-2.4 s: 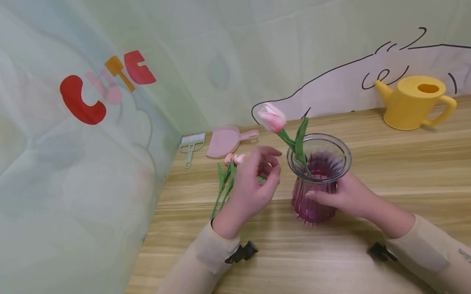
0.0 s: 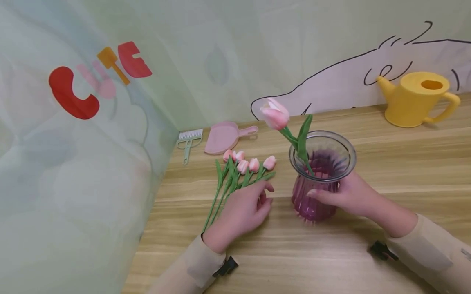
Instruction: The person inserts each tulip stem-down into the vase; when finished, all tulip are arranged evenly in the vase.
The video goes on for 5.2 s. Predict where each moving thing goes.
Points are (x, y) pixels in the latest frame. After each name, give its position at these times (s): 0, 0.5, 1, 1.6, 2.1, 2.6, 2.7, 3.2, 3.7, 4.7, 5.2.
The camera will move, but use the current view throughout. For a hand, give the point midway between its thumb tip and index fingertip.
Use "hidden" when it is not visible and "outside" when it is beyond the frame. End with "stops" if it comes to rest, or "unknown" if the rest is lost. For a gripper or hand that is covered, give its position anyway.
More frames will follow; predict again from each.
pink tulip with green stem: (258, 180) (258, 180) (258, 180) (258, 180) (254, 187) (255, 188) (255, 189) (256, 189) (257, 189) (260, 185) (263, 184)
left hand: (262, 194) (252, 191) (244, 193) (236, 201) (235, 202) (236, 201) (237, 202) (236, 204) (238, 202) (242, 197) (246, 196)

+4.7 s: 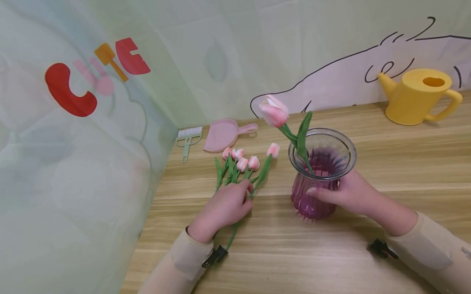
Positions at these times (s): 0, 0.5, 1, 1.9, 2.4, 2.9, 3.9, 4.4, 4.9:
pink tulip with green stem: (258, 184) (261, 183) (261, 176) (260, 173) (259, 172) (258, 170) (255, 167) (250, 162) (250, 161)
left hand: (241, 195) (245, 194) (246, 188) (245, 185) (245, 184) (245, 180) (244, 178) (241, 173) (241, 173)

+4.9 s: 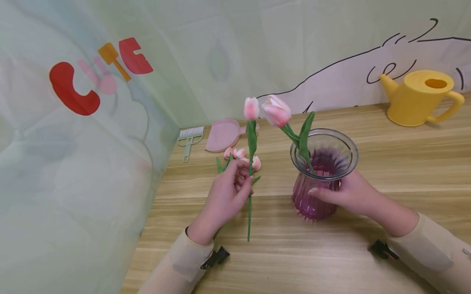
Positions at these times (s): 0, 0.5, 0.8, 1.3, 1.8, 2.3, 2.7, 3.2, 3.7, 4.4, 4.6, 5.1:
pink tulip with green stem: (252, 161) (249, 158) (248, 158) (248, 159) (246, 160) (245, 160) (245, 160) (246, 161) (245, 162) (240, 161) (238, 160) (234, 158)
left hand: (242, 173) (241, 172) (240, 171) (240, 171) (239, 171) (240, 171) (240, 170) (240, 171) (239, 171) (234, 169) stops

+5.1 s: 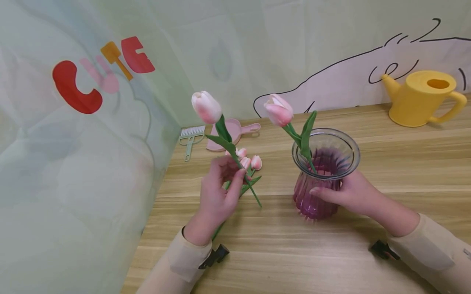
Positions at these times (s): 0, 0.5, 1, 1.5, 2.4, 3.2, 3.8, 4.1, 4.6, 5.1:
pink tulip with green stem: (235, 158) (231, 157) (229, 155) (228, 155) (224, 155) (218, 155) (216, 155) (213, 156) (209, 157) (208, 158)
left hand: (233, 165) (230, 164) (230, 164) (228, 165) (227, 165) (222, 163) (220, 162) (218, 163) stops

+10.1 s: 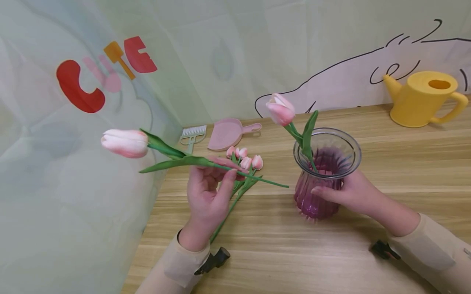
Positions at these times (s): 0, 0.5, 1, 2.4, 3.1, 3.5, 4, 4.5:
pink tulip with green stem: (207, 163) (202, 163) (197, 163) (186, 164) (180, 165) (176, 166) (172, 167) (169, 168)
left hand: (221, 165) (217, 165) (213, 164) (206, 162) (202, 162) (198, 163) (194, 163) (189, 162)

